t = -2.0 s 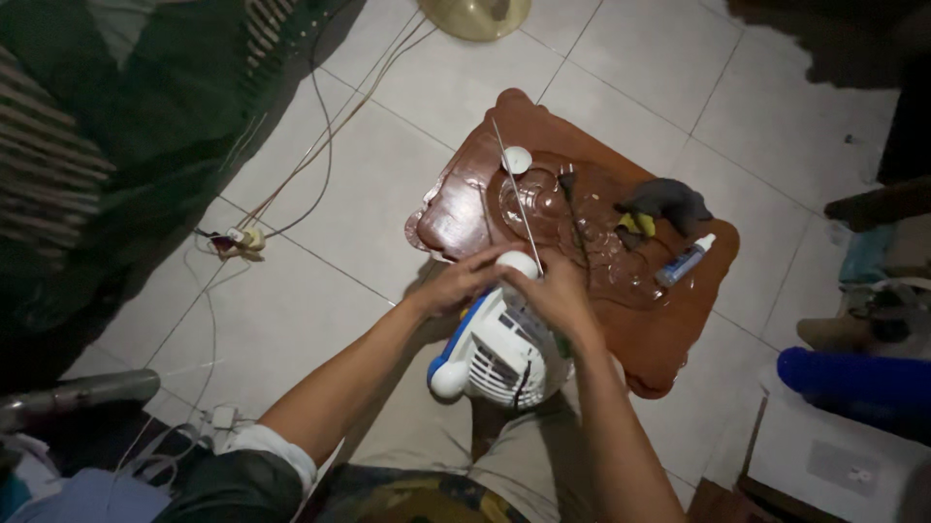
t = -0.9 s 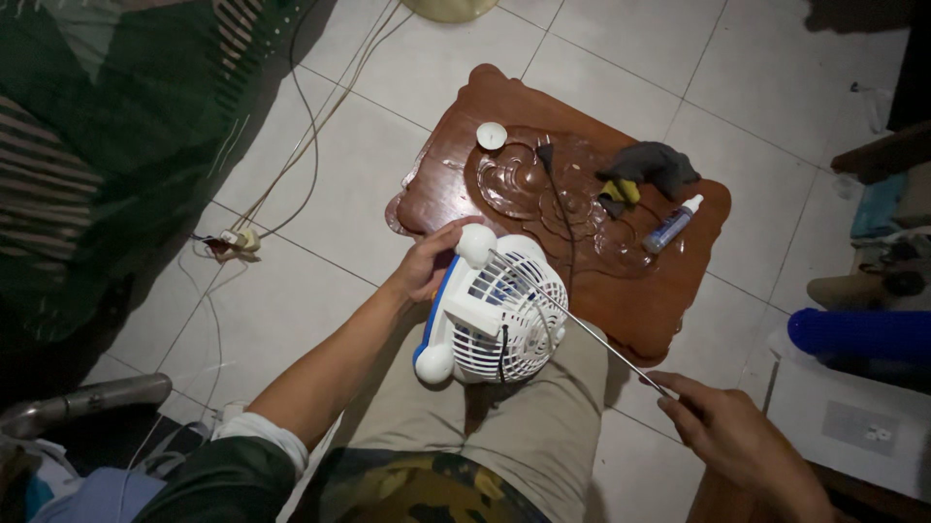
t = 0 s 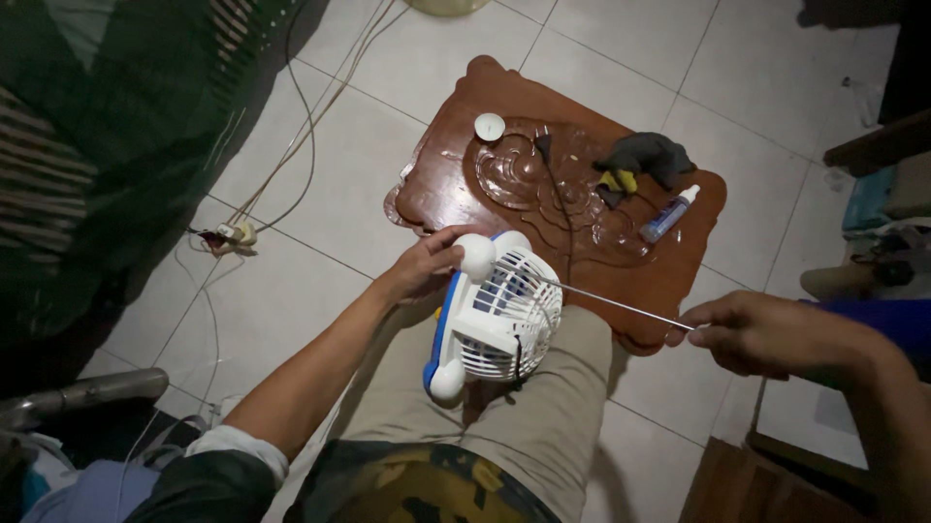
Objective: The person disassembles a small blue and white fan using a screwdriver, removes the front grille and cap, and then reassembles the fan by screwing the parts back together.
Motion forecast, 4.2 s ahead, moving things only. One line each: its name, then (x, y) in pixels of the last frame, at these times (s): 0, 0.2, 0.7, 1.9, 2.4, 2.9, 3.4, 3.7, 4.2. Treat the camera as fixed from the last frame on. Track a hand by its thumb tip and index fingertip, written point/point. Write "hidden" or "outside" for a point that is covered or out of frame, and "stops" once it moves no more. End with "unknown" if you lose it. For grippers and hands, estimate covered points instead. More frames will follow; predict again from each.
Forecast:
blue and white fan: (495, 317) (493, 316) (491, 315) (486, 330) (484, 343) (493, 322) (490, 333) stops
long green-handled screwdriver: (655, 317) (653, 316) (658, 311) (653, 287) (681, 312) (684, 319) (667, 313) (669, 299) (673, 327)
left hand: (463, 249)/(482, 234) (462, 247)/(483, 232) (459, 238)/(480, 229) (514, 277)/(532, 243) (554, 304)/(573, 290) (472, 289)/(489, 231) (462, 292)/(474, 257) stops
right hand: (690, 335)/(689, 340) (689, 336)/(685, 347) (724, 351)/(678, 296) (694, 310)/(660, 275) (733, 320)/(750, 323) (731, 319)/(745, 354) (720, 326)/(732, 350) (722, 324)/(722, 306) (718, 356)/(714, 318)

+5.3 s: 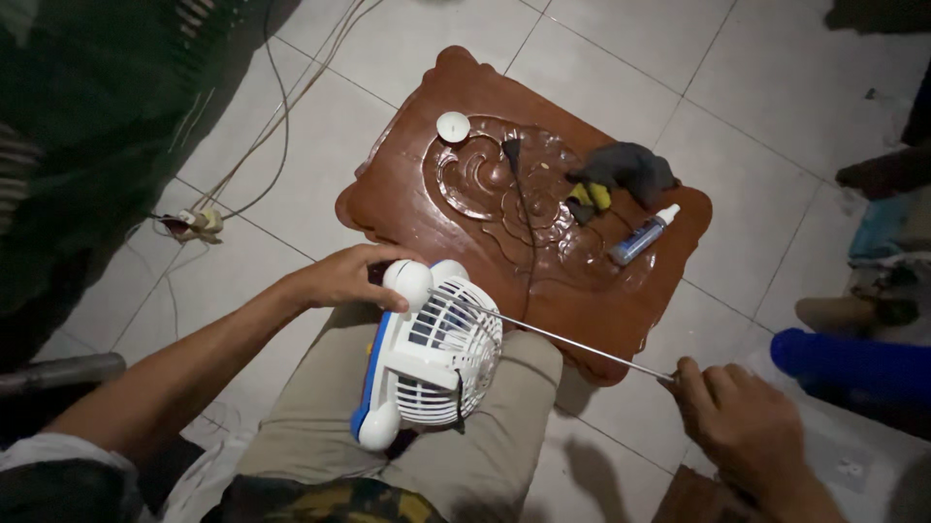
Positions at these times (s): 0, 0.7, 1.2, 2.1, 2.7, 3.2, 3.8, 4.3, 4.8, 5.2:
long green-handled screwdriver: (618, 360) (617, 368) (615, 361) (614, 361) (619, 367) (615, 367) (618, 366) (612, 378) (620, 369) (615, 358)
right hand: (676, 387)/(687, 370) (679, 383)/(688, 420) (659, 391)/(673, 381) (675, 387)/(674, 403) (667, 389)/(677, 381) (671, 407)/(682, 385) (676, 396)/(673, 401) (674, 400)/(670, 378) (690, 401)/(682, 395) (675, 388)/(672, 391)

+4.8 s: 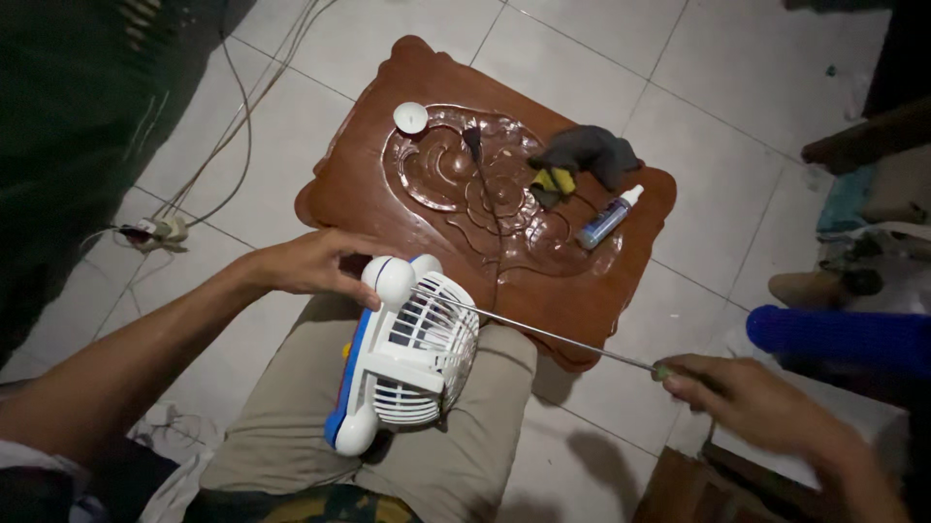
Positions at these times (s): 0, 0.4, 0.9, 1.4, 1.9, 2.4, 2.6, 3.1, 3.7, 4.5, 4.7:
long green-handled screwdriver: (599, 352) (595, 340) (597, 349) (604, 355) (573, 358) (580, 357) (576, 359) (581, 366) (576, 354) (589, 364) (572, 358)
white dome cap: (377, 280) (373, 275) (370, 278) (376, 277) (374, 282) (371, 282) (372, 284) (378, 289) (366, 282) (392, 292) (401, 291)
left hand: (375, 306)/(408, 264) (373, 304)/(402, 264) (370, 304)/(399, 264) (378, 306)/(408, 259) (376, 314)/(405, 269) (376, 311)/(402, 271) (372, 316)/(400, 272) (378, 318)/(411, 274) (366, 311)/(397, 270) (388, 319)/(418, 273) (400, 320)/(427, 269)
right hand: (670, 380)/(663, 375) (655, 368)/(653, 371) (659, 364)/(660, 352) (661, 399)/(664, 378) (654, 384)/(641, 411) (630, 387)/(627, 384) (632, 388)/(634, 365) (654, 406)/(647, 386) (641, 389)/(642, 367) (641, 393)/(647, 372) (568, 378)/(573, 357)

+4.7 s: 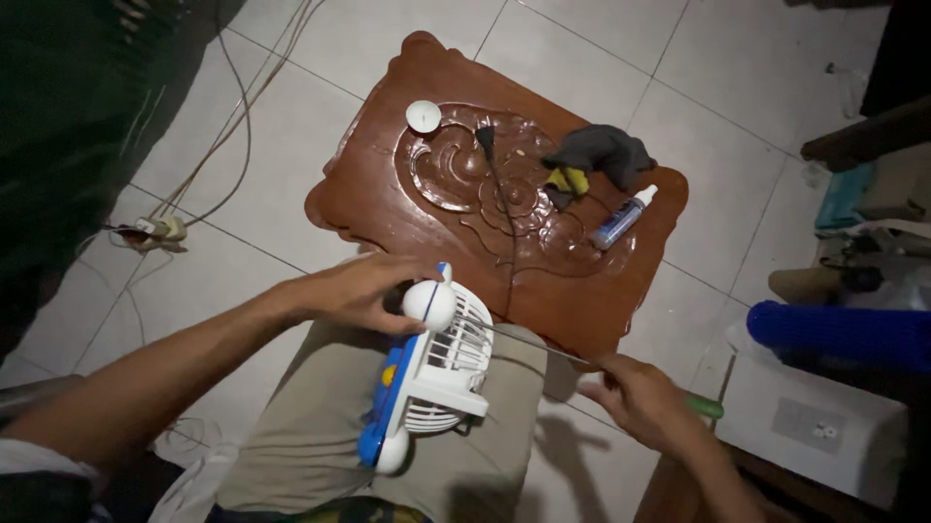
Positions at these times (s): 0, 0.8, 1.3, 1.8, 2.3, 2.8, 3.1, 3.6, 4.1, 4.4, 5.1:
blue and white fan: (428, 369) (414, 369) (412, 367) (410, 369) (407, 369) (409, 360) (408, 364) (401, 362) (399, 352) (398, 349) (398, 361)
long green-handled screwdriver: (585, 362) (563, 347) (558, 347) (558, 348) (557, 363) (561, 353) (557, 355) (548, 351) (539, 342) (536, 339) (556, 359)
white dome cap: (417, 302) (424, 310) (424, 313) (419, 310) (393, 311) (407, 289) (407, 285) (405, 210) (407, 203) (406, 199) (407, 195)
left hand: (419, 332)/(442, 280) (418, 336)/(437, 288) (414, 340)/(441, 290) (413, 334)/(431, 287) (390, 307)/(409, 284) (374, 267)/(411, 248) (363, 261)/(409, 252) (411, 231)/(402, 178) (401, 227)/(409, 172) (397, 221)/(398, 167) (421, 362)/(447, 296)
right hand: (583, 383)/(585, 361) (435, 331)/(439, 285) (434, 332)/(441, 286) (436, 331)/(443, 287) (427, 344)/(430, 294) (434, 337)/(442, 280) (428, 337)/(440, 281) (417, 336)/(429, 281) (422, 339)/(433, 285) (418, 338)/(428, 284) (437, 350)/(444, 293)

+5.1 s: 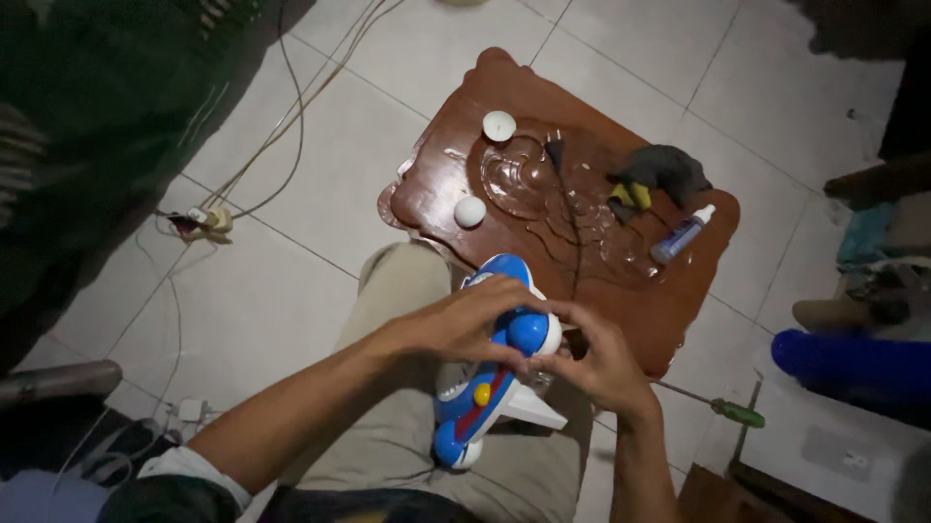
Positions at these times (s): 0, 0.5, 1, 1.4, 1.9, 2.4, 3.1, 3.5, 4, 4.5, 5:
blue and white fan: (495, 370) (507, 384) (514, 386) (516, 388) (515, 387) (524, 376) (523, 377) (520, 379) (503, 384) (504, 368) (520, 344)
long green-handled screwdriver: (655, 381) (667, 400) (675, 398) (672, 403) (675, 406) (675, 410) (673, 410) (662, 397) (557, 342) (563, 377) (571, 426)
left hand: (521, 373)/(551, 311) (517, 373)/(559, 319) (511, 367)/(534, 323) (507, 369)/(531, 323) (508, 375)/(533, 325) (508, 377)/(532, 326) (514, 375)/(536, 330) (519, 373)/(539, 324) (520, 373)/(537, 298) (456, 325)/(434, 287) (458, 261)/(517, 282)
right hand: (532, 362)/(537, 308) (528, 376)/(537, 315) (529, 377)/(539, 316) (529, 381)/(539, 321) (527, 385)/(539, 317) (588, 381)/(572, 364) (600, 395)/(590, 368) (641, 383)/(628, 366) (535, 344)/(541, 320) (533, 348)/(553, 332) (502, 435)/(551, 374)

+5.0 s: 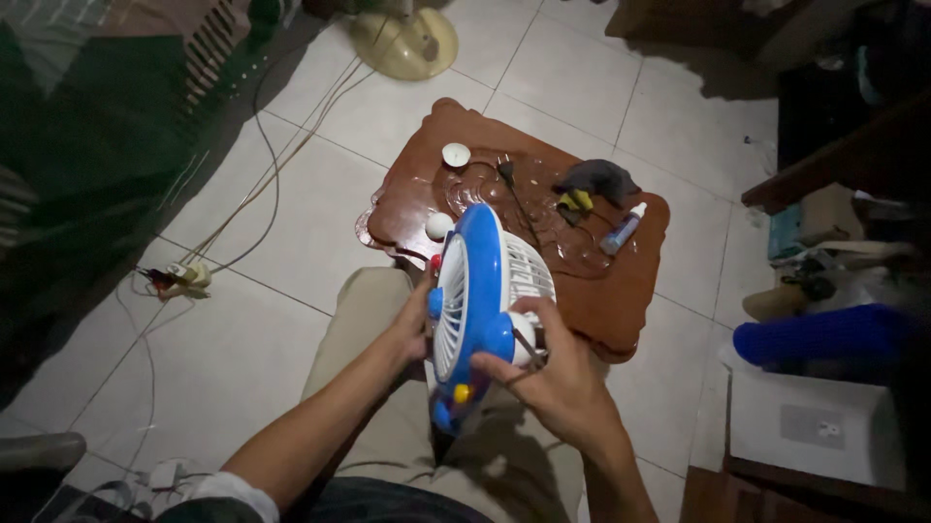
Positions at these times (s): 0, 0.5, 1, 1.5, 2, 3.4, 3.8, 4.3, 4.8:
blue and white fan: (487, 312) (471, 326) (542, 253) (557, 241) (564, 249) (569, 256) (574, 257) stops
long green-handled screwdriver: (531, 349) (533, 389) (605, 363) (598, 365) (603, 371) (622, 359) (654, 366) (663, 329) (631, 322)
left hand: (429, 259)/(481, 279) (410, 260)/(453, 265) (472, 155)/(502, 169) (515, 153)/(518, 167) (524, 173)/(523, 176) (516, 229)/(511, 215) (519, 237)/(511, 217) (623, 391)/(627, 404) (570, 360)/(569, 339)
right hand: (476, 359)/(512, 316) (498, 394)/(510, 387) (554, 341)/(587, 290) (560, 320)/(572, 295) (565, 327)/(578, 308) (602, 318)/(627, 301) (652, 300)/(655, 296) (685, 278)/(679, 276) (629, 327)/(623, 320)

